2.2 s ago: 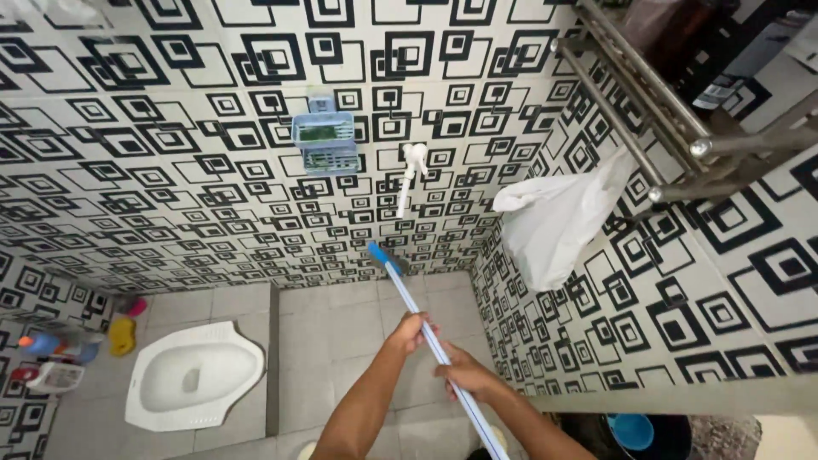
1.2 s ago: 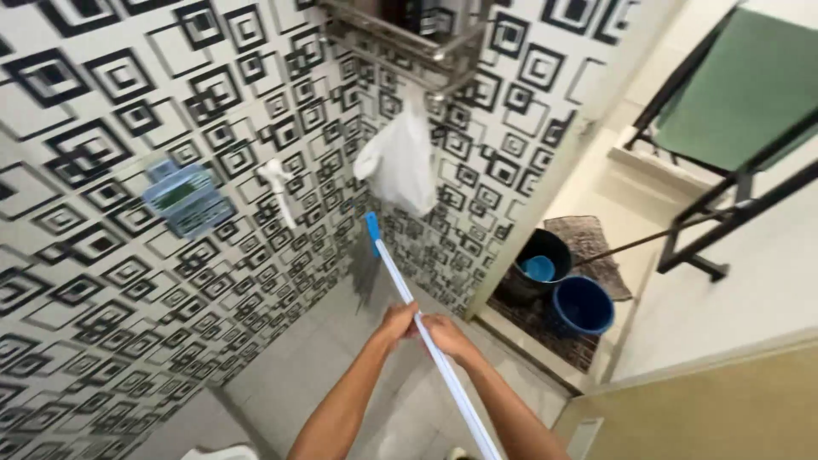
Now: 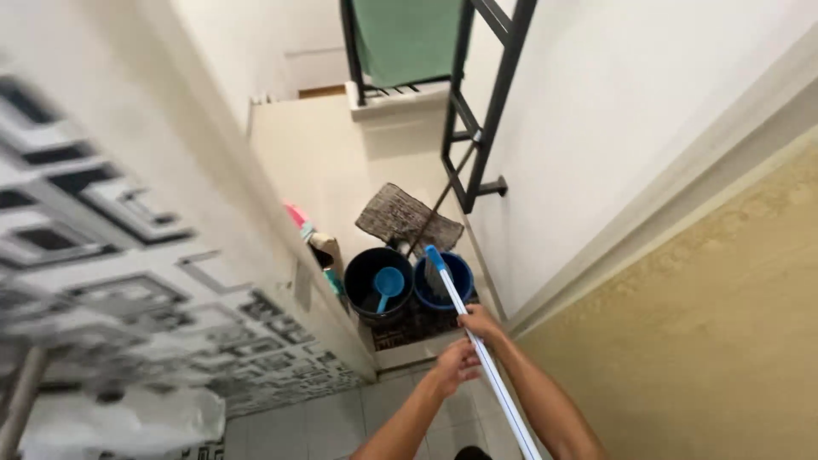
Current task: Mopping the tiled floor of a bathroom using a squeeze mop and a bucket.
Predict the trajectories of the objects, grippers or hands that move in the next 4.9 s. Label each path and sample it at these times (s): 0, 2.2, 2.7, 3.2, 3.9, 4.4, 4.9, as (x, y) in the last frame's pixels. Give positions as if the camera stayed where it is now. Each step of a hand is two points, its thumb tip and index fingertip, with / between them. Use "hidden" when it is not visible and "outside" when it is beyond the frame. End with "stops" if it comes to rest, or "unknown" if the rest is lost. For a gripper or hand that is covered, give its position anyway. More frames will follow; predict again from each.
blue and white mop with gray strings: (470, 335) (475, 310) (464, 321) (465, 301) (480, 300) (481, 310) (472, 320)
left hand: (475, 345)/(482, 343) (470, 312)/(468, 314) (465, 292)/(466, 299) (471, 294)/(466, 295) (453, 254)/(467, 254) (479, 252)/(479, 251) (474, 262)/(466, 253)

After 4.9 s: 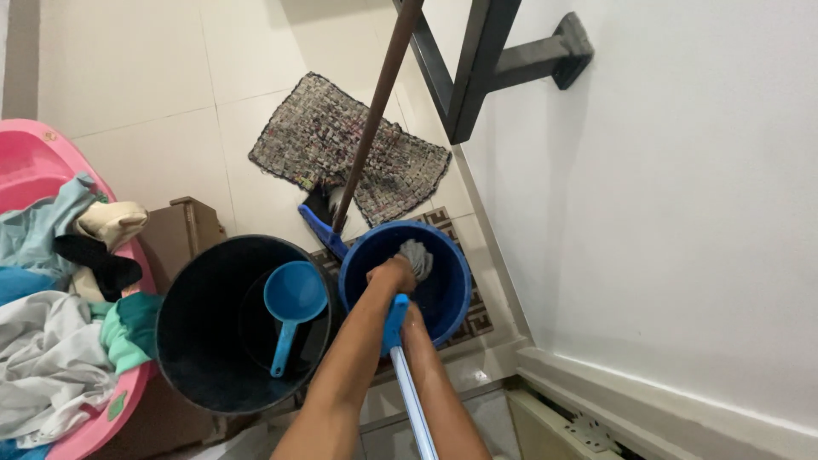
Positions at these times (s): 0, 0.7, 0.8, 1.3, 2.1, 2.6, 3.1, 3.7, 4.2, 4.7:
blue and white mop with gray strings: (410, 396) (450, 407) (440, 408) (434, 408) (400, 409) (395, 425) (382, 436) outside outside outside
left hand: (412, 288)/(399, 266) (393, 254)/(439, 248) (384, 237)/(422, 231) (408, 219)/(417, 248) (416, 265)/(421, 247) (397, 289)/(400, 266) (418, 293)/(423, 277) (355, 427)/(360, 424) outside outside
right hand: (396, 296)/(389, 297) (437, 283)/(402, 281) (438, 289)/(407, 288) (415, 280)/(407, 309) (373, 293)/(375, 285) (361, 288)/(374, 284) (356, 310)/(378, 289) (399, 377)/(370, 385) outside outside

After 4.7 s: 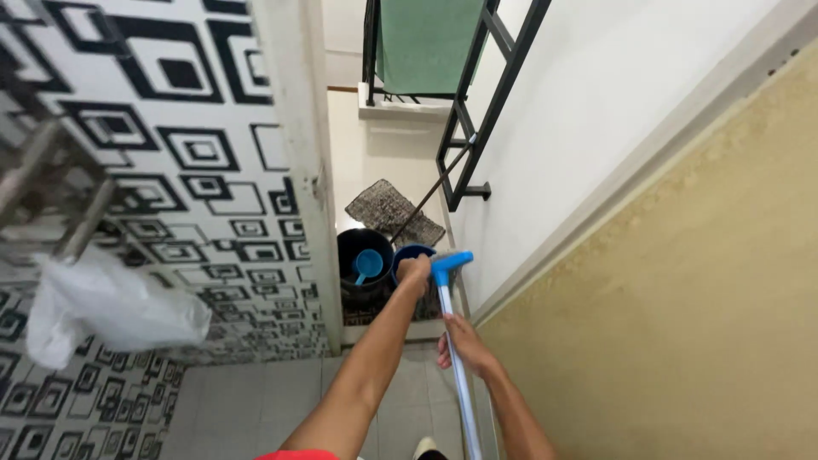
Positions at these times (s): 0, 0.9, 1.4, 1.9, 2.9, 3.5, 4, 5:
blue and white mop with gray strings: (455, 351) (410, 423) (295, 420) (235, 383) outside outside (295, 388) outside
left hand: (422, 255)/(423, 267) (351, 372)/(330, 373) (267, 406)/(266, 398) (262, 374)/(244, 374) outside outside (321, 355)/(320, 360) outside
right hand: (446, 314)/(438, 317) (369, 404)/(365, 405) (302, 438)/(290, 428) (266, 363)/(244, 374) outside outside (313, 369)/(328, 384) outside

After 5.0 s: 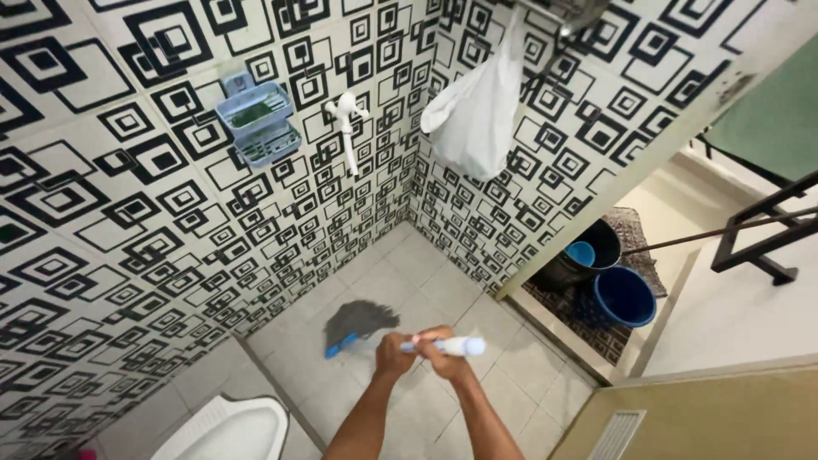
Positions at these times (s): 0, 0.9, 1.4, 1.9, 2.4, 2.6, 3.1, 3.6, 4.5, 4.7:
blue and white mop with gray strings: (394, 345) (529, 330) (582, 361) (582, 378) (579, 372) (579, 339) (581, 212) (613, 147) (569, 192) (580, 202)
yellowish bathroom door: (709, 419) (709, 419) (709, 419) outside outside outside outside outside (758, 218) (758, 218)
left hand: (419, 340)/(411, 341) (547, 338)/(534, 337) (594, 374)/(580, 376) (616, 394)/(600, 396) (598, 380)/(580, 381) (596, 346)/(576, 346) (597, 215)/(571, 220) (630, 150)/(602, 160) (582, 191)/(568, 193) (568, 209)/(555, 208)
right hand: (416, 337)/(430, 353) (558, 338)/(566, 355) (617, 379)/(626, 378) outside outside (771, 335)/(805, 337) (683, 153)/(705, 128) (730, 110)/(736, 77) (721, 73)/(653, 95) (781, 115)/(688, 142)

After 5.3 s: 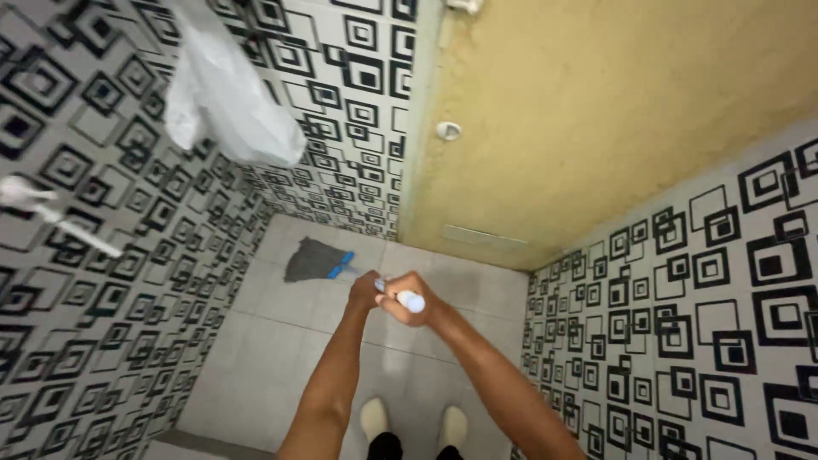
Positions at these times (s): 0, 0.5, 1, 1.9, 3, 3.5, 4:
blue and white mop with gray strings: (368, 280) (471, 279) (551, 319) (323, 341) (519, 364) (510, 379) (362, 378)
left hand: (393, 291)/(379, 280) (481, 285)/(477, 284) (555, 333)/(550, 329) (350, 334)/(346, 337) (520, 367)/(518, 357) (503, 389)/(507, 386) (389, 373)/(382, 376)
right hand: (381, 299)/(405, 306) (512, 298)/(522, 314) (584, 330)/(594, 351) (318, 388)/(340, 386) (545, 393)/(550, 410) (504, 425)/(530, 436) (357, 436)/(381, 432)

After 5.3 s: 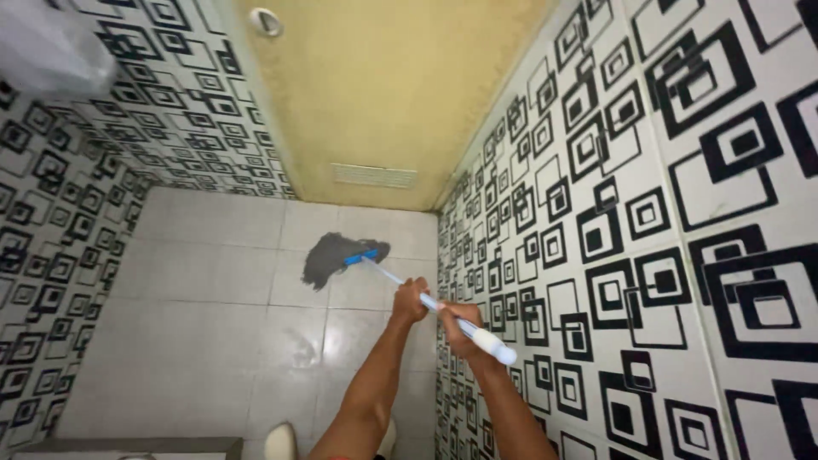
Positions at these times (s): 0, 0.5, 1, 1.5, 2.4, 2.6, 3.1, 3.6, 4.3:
blue and white mop with gray strings: (417, 295) (436, 318) (270, 376) (179, 440) (457, 364) (465, 379) (313, 395) outside (286, 411)
left hand: (430, 289)/(423, 287) (449, 331)/(443, 331) (308, 356)/(301, 370) (217, 412)/(206, 412) (480, 363)/(474, 360) (487, 384)/(480, 377) (346, 393)/(345, 385) outside (324, 396)/(307, 382)
right hand: (439, 311)/(442, 324) (439, 349)/(457, 363) (260, 429)/(287, 421) outside (471, 383)/(477, 403) (474, 395)/(479, 416) (280, 435)/(305, 445) outside outside

